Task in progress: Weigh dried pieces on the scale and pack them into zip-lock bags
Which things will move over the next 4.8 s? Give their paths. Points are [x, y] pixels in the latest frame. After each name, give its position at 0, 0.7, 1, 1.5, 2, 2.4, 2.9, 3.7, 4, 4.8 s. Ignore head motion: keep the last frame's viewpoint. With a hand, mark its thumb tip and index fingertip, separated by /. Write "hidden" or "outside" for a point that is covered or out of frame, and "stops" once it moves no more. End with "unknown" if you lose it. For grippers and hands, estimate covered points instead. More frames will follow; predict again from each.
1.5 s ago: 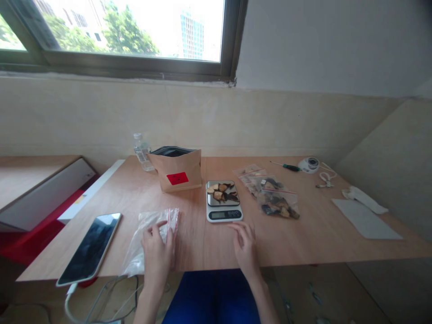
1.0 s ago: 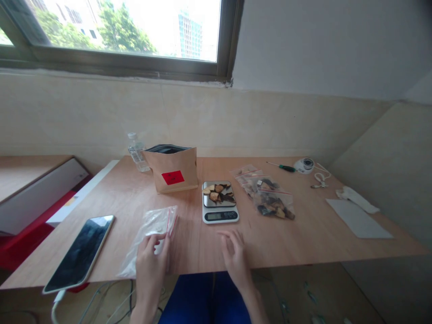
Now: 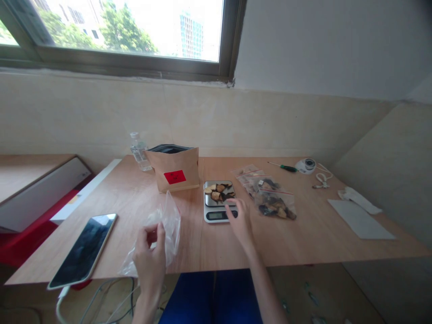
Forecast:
clear zip-lock bag with red seal: [167, 225] [177, 222] [177, 222] [205, 229] [191, 233] [189, 226] [185, 225] [184, 226] [182, 225] [185, 213]
curved brown dried slice: hidden [228, 191] [241, 193] [250, 211] [250, 211] [250, 211] [234, 193] [230, 193] stops
dark narrow dried piece: hidden hidden [229, 199] [229, 199] [229, 199] [229, 199] [230, 195] [232, 191] [245, 201] [245, 201]
left hand: [163, 225]/[160, 230] [171, 220]/[171, 224] [169, 224]/[169, 228] [202, 232]/[200, 233] [178, 231]/[178, 221] [182, 234]/[181, 217] [179, 235]/[175, 218] [179, 235]/[174, 218] [177, 233]/[171, 218] [182, 228]/[178, 231]
right hand: [228, 206]/[226, 202] [233, 194]/[226, 189] [246, 196]/[242, 192] [211, 229]/[210, 217] [201, 241]/[198, 240] [239, 217]/[235, 213] [239, 196]/[238, 197] [233, 192]/[234, 188] [252, 219]/[248, 213] [248, 223]/[243, 219]

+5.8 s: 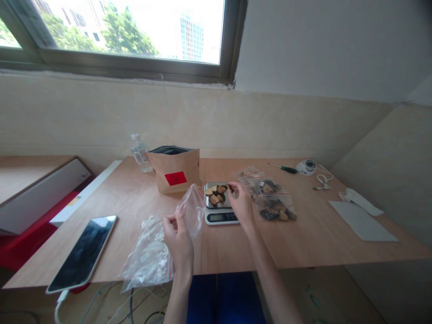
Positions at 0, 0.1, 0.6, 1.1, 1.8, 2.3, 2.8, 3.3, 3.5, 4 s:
curved brown dried slice: [229, 187] [221, 182] [190, 216] [191, 217] hidden hidden hidden hidden hidden hidden
handful of tan and dark dried slices: [215, 200] [215, 200] [216, 198] [221, 198] [195, 215] [197, 215] [196, 216] stops
handful of tan and brown dried slices: [215, 190] [215, 190] [215, 190] [215, 190] [215, 190] [214, 192] [196, 207] [195, 214] stops
right hand: [230, 189]/[227, 184] [223, 186]/[220, 179] [212, 199]/[214, 192] [220, 198]/[219, 197] [209, 187]/[211, 181] [213, 191]/[212, 187] [191, 203]/[190, 188] [221, 191]/[219, 187] [224, 191]/[219, 189] [219, 194]/[212, 191]

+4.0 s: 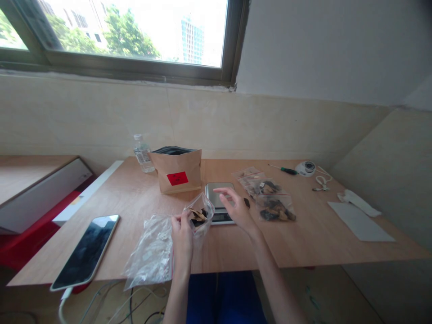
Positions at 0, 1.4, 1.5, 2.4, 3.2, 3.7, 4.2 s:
clear zip-lock bag with red seal: [199, 216] [223, 228] [224, 226] [218, 230] [220, 229] stops
left hand: [186, 211]/[189, 215] [208, 223]/[208, 220] [207, 220]/[210, 216] [196, 215]/[198, 216] [198, 217]/[200, 219] [200, 218]/[202, 217] [207, 219]/[206, 218]
right hand: [220, 195]/[214, 191] [250, 215]/[242, 222] [246, 214]/[240, 222] [238, 215]/[235, 215] [242, 215]/[240, 213] [245, 215]/[242, 214] [240, 216]/[238, 215]

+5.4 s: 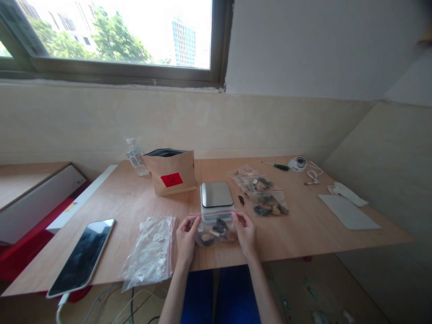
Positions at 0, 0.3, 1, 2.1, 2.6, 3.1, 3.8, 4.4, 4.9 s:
left hand: [200, 219]/[201, 219] [202, 220]/[204, 218] [197, 223]/[200, 223] [194, 226]/[195, 227] [200, 227]/[200, 227] [201, 226]/[203, 224] [206, 228]/[207, 227] [211, 229]/[212, 229] [210, 230]/[213, 229]
right hand: [233, 215]/[232, 215] [235, 214]/[233, 214] [231, 216]/[230, 217] [225, 223]/[223, 221] [226, 222]/[224, 221] [224, 224]/[223, 219] [224, 226]/[224, 227] [218, 227]/[218, 229] [216, 226]/[216, 228]

